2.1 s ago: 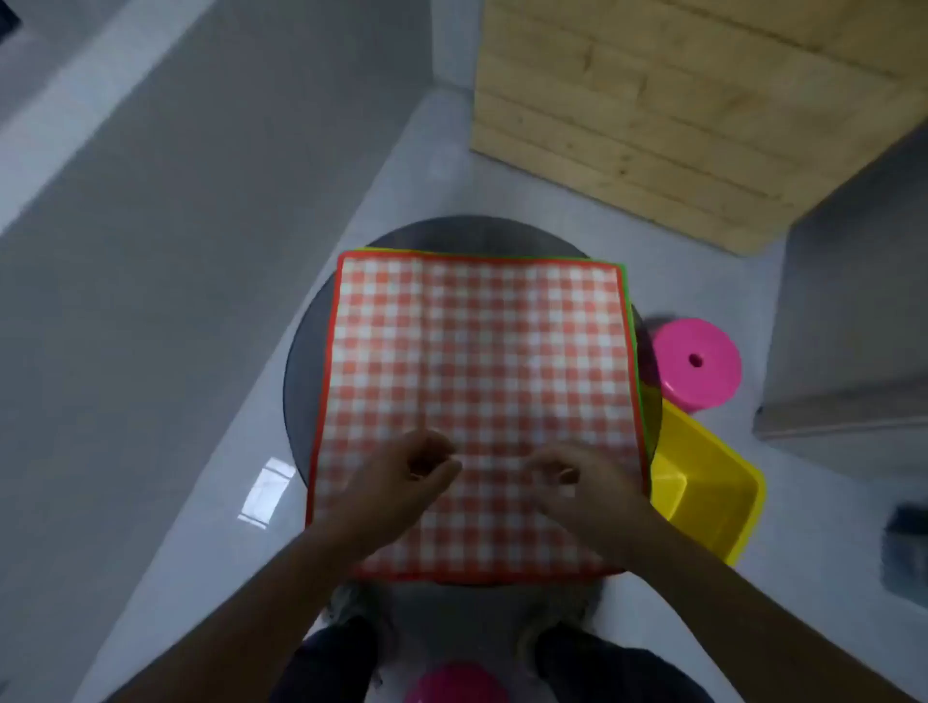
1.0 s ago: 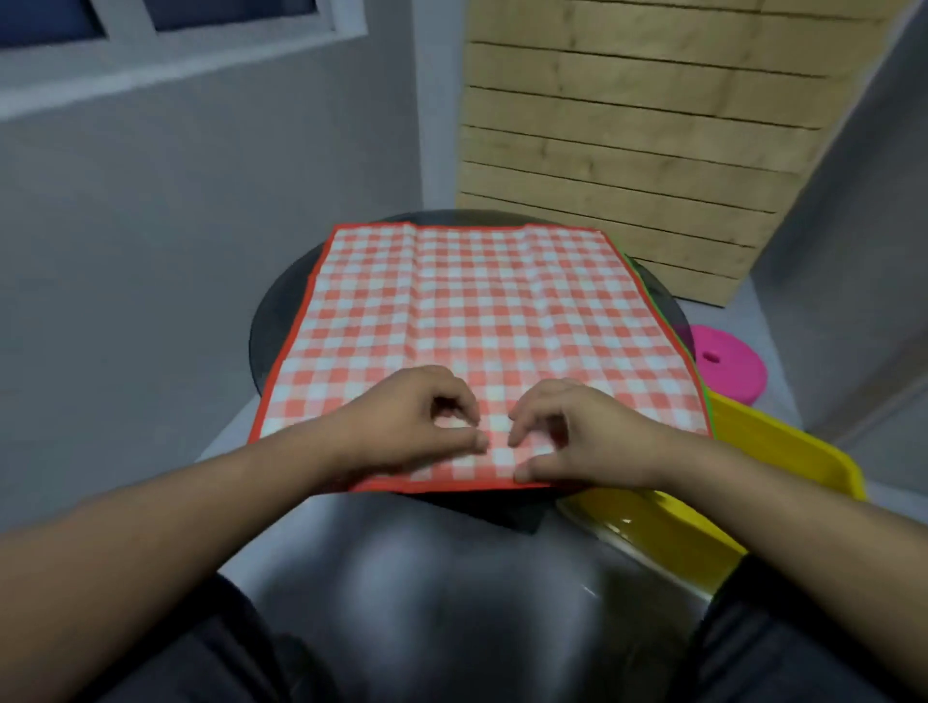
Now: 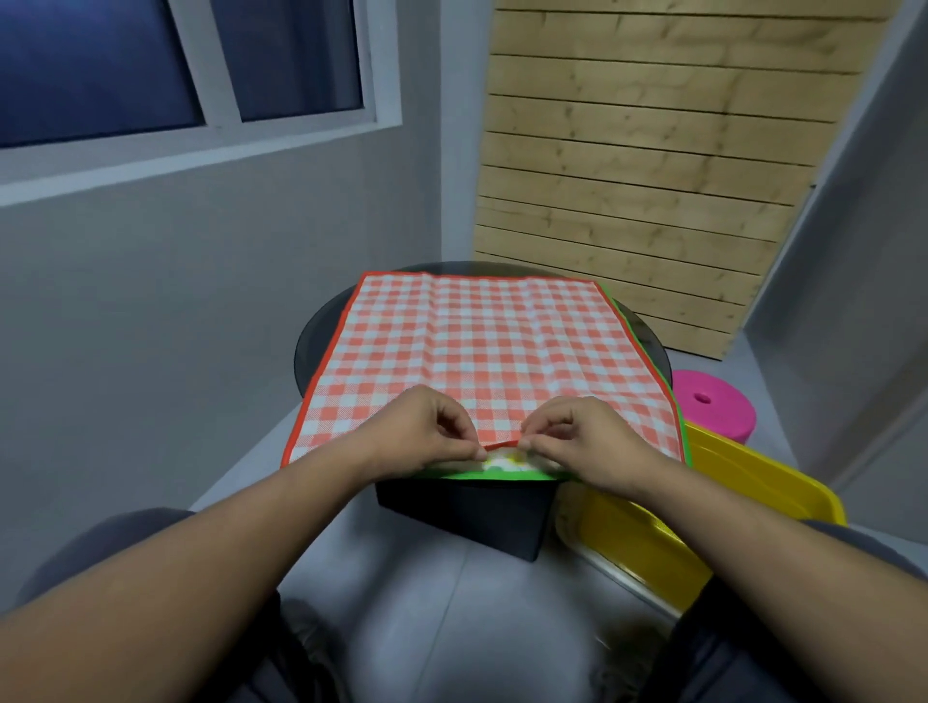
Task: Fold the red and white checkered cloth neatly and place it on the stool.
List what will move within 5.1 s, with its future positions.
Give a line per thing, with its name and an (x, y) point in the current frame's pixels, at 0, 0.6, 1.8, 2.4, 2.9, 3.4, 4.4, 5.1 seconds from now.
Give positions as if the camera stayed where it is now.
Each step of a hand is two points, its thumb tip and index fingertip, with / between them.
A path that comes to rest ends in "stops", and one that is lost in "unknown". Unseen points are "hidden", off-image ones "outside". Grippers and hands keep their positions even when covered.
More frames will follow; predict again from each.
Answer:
red and white checkered cloth: (484, 355) (484, 332) (494, 345) (485, 343) (483, 341) (479, 338) (473, 326) (473, 326)
left hand: (487, 453)/(480, 452) (471, 380)/(461, 384) (460, 307)/(463, 311) (457, 305)/(452, 310) (449, 310)/(457, 315) (449, 310)/(456, 310) (401, 341)/(370, 324) (475, 350)/(466, 326)
right hand: (519, 442)/(520, 445) (575, 380)/(563, 386) (554, 312)/(564, 323) (540, 314)/(549, 322) (550, 320)/(559, 324) (489, 336)/(495, 320) (489, 343)/(495, 321) (511, 365)/(511, 338)

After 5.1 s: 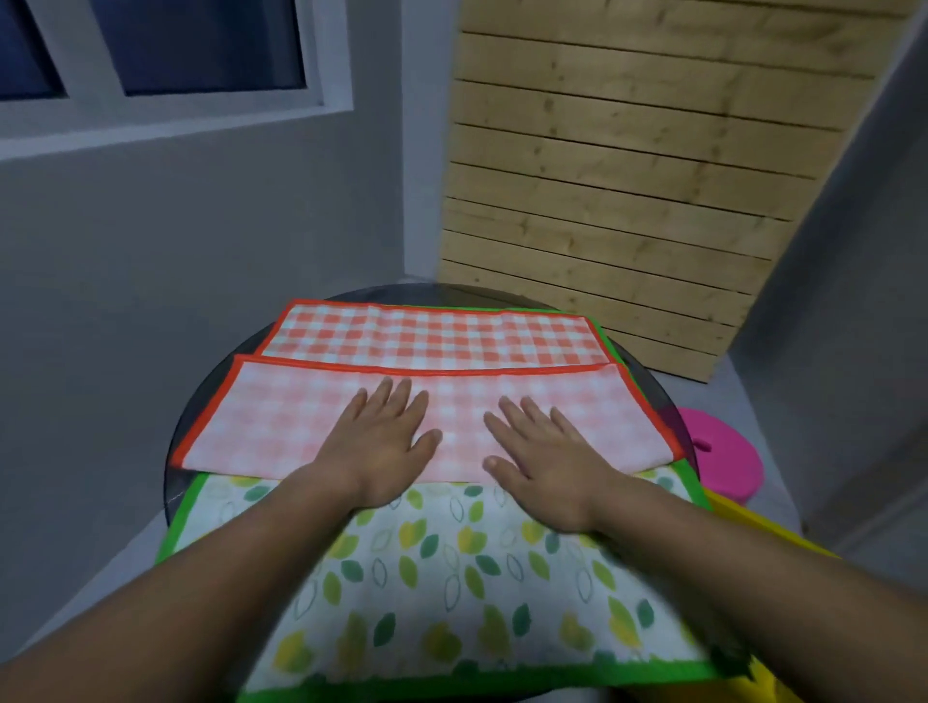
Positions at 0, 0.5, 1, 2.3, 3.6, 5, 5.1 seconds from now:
red and white checkered cloth: (438, 384) (438, 384) (438, 384) (444, 376) (437, 422) stops
left hand: (438, 429)/(426, 386) (440, 431)/(429, 388) (449, 405)/(440, 374) (457, 403)/(439, 381) (463, 479)/(458, 421) (408, 404)/(383, 364) (367, 397)/(332, 362)
right hand: (488, 455)/(488, 407) (565, 447)/(577, 401) (575, 327)/(579, 323) (597, 316)/(587, 308) (655, 496)/(650, 496) (453, 411)/(450, 374) (453, 411)/(450, 374)

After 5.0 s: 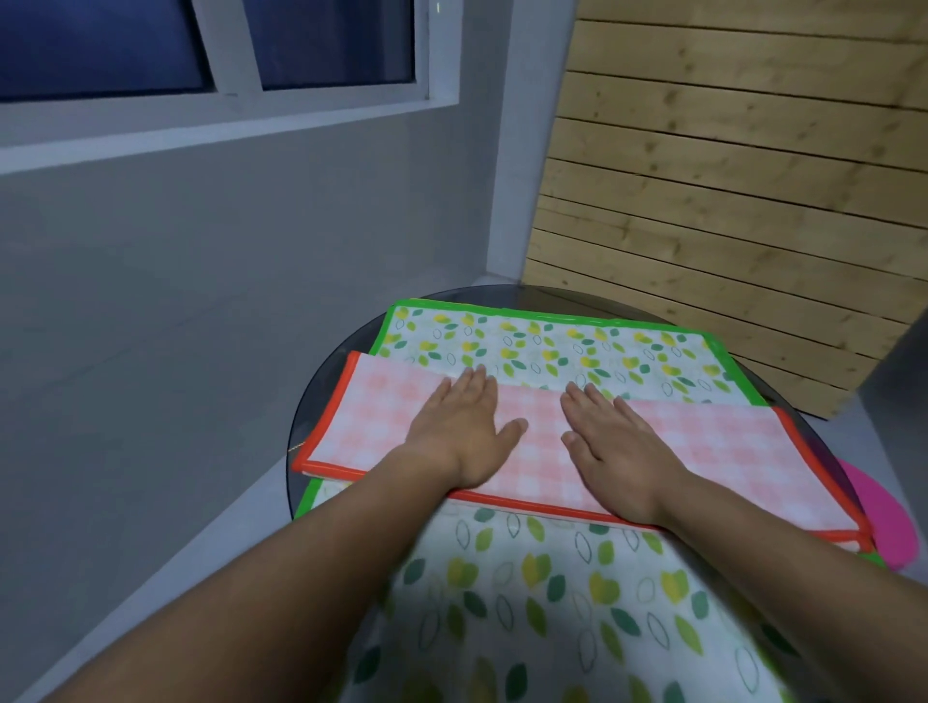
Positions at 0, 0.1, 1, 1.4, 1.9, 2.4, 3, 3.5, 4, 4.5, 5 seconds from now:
red and white checkered cloth: (558, 446) (558, 446) (558, 446) (558, 446) (565, 467) (548, 477) (573, 499) (567, 507) (572, 504) (579, 489) (565, 431)
left hand: (520, 415)/(492, 369) (478, 403)/(440, 362) (541, 428)/(528, 380) (537, 418)/(522, 406) (490, 413)/(463, 409) (495, 442)/(458, 447) (614, 675)/(587, 629) outside/(588, 697) outside (611, 676)/(599, 612) (528, 391)/(522, 383)
right hand: (569, 428)/(563, 387) (569, 429)/(563, 387) (660, 429)/(672, 392) (698, 433)/(712, 399) (660, 447)/(646, 429) (589, 530)/(604, 542) (622, 687)/(610, 605) outside outside (638, 608)/(642, 610) (629, 399)/(624, 382)

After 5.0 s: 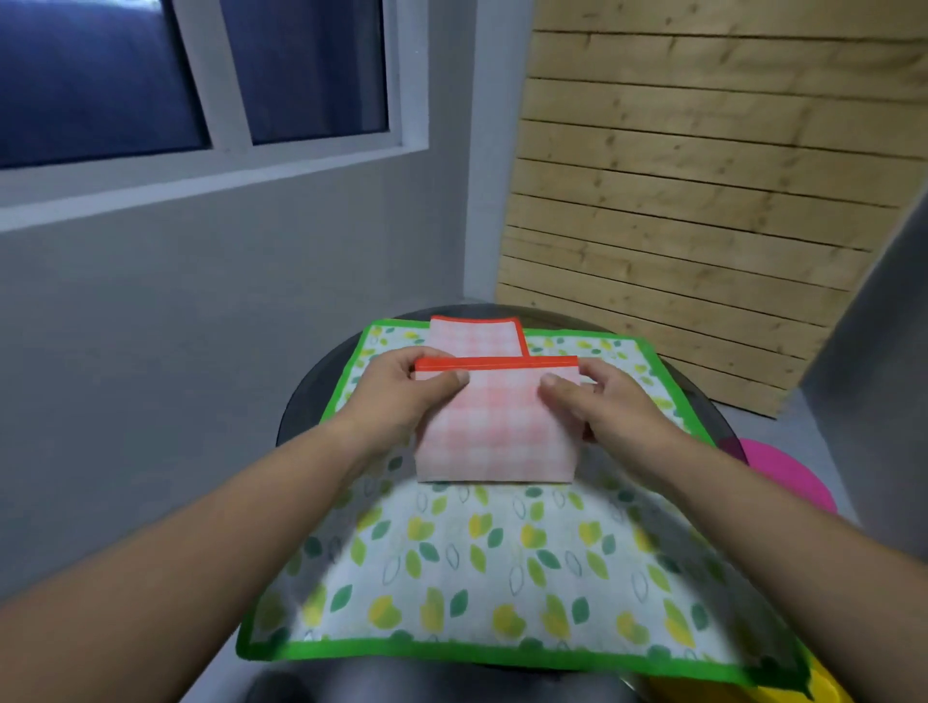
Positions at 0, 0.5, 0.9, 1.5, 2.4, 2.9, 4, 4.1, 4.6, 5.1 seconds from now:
left hand: (466, 378)/(462, 373) (465, 387)/(453, 405) (441, 391)/(452, 389) (459, 397)/(454, 412) (433, 436)/(418, 432) (468, 450)/(442, 456) (490, 456)/(472, 407) (490, 457)/(473, 407) (486, 454)/(472, 404) (480, 476)/(475, 437)
right hand: (540, 379)/(542, 370) (544, 416)/(546, 387) (534, 426)/(535, 402) (539, 432)/(538, 443) (540, 448)/(547, 450) (536, 468)/(540, 455) (532, 470)/(536, 451) (531, 460)/(534, 435) (521, 465)/(522, 416) (516, 489)/(515, 442)

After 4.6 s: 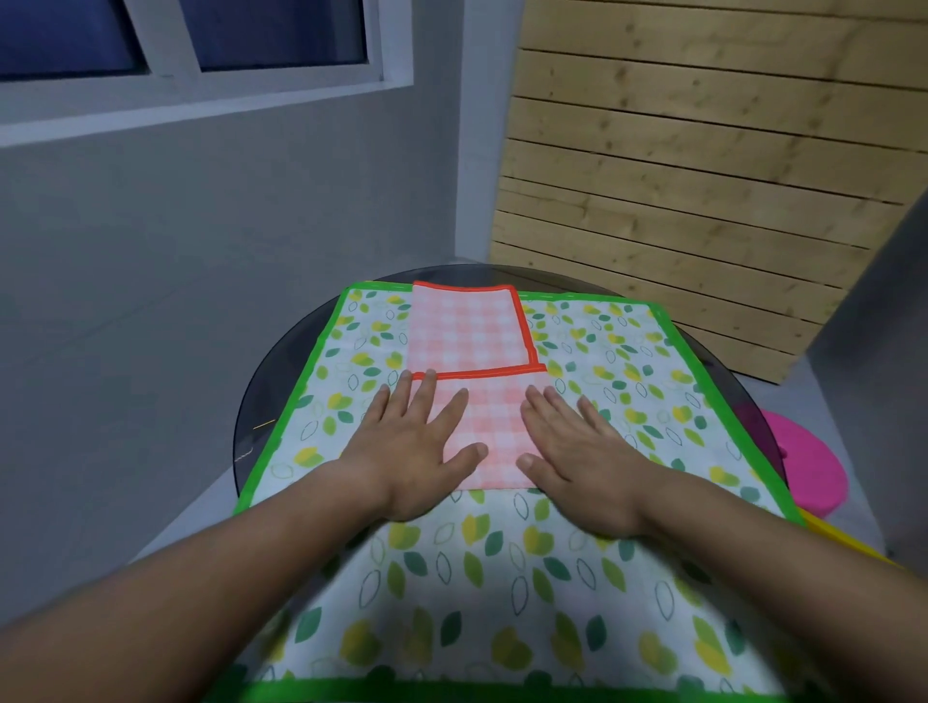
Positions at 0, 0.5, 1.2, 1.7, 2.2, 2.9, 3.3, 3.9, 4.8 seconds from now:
red and white checkered cloth: (476, 386) (476, 386) (475, 381) (477, 362) (476, 364) (472, 384) (472, 383) (474, 399) (482, 404)
left hand: (480, 443)/(465, 383) (475, 473)/(468, 424) (464, 483)/(459, 430) (444, 386)/(448, 389) (442, 322)/(403, 312) (416, 392)/(405, 365) (415, 385)/(400, 376) (416, 397)/(388, 392) (470, 393)/(455, 348)
right hand: (522, 455)/(522, 397) (518, 488)/(515, 429) (519, 462)/(525, 462) (527, 394)/(533, 384) (541, 383)/(537, 402) (532, 394)/(533, 376) (531, 390)/(539, 382) (529, 397)/(553, 395) (526, 394)/(541, 377)

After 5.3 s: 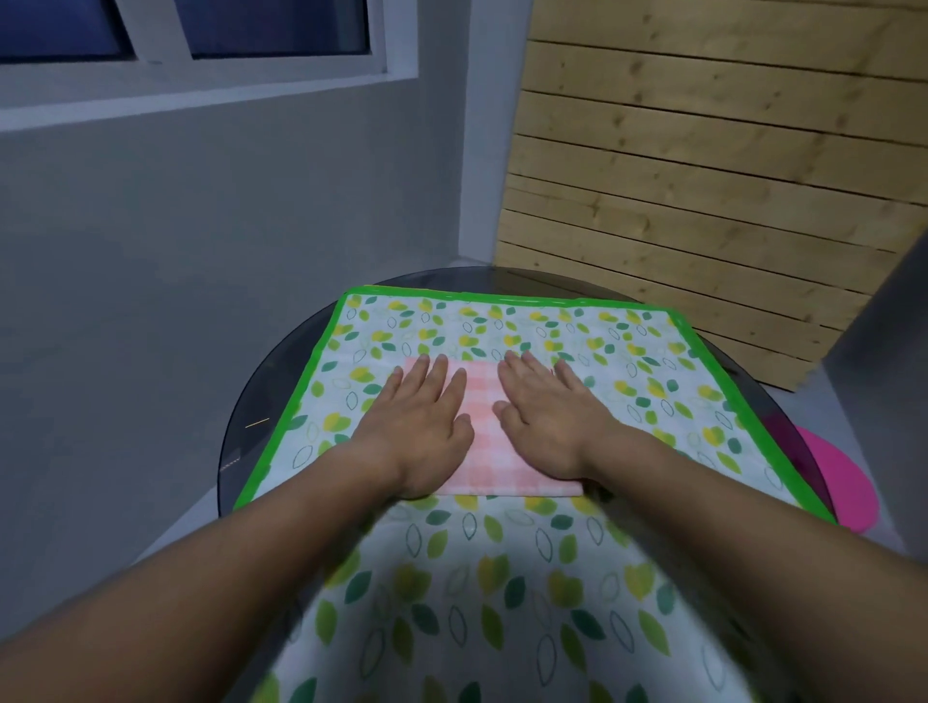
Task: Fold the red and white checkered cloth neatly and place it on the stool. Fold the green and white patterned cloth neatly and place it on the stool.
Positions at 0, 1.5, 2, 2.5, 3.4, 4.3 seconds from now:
red and white checkered cloth: (490, 425) (519, 402) (877, 399) outside (836, 475) (851, 487)
left hand: (467, 410)/(462, 363) (437, 387)/(444, 381) (761, 373)/(709, 342) (894, 400)/(877, 386) (831, 472)/(780, 453) (736, 487)/(717, 495)
right hand: (499, 399)/(502, 356) (604, 395)/(602, 376) outside outside (863, 485)/(868, 485) (795, 551)/(787, 549)

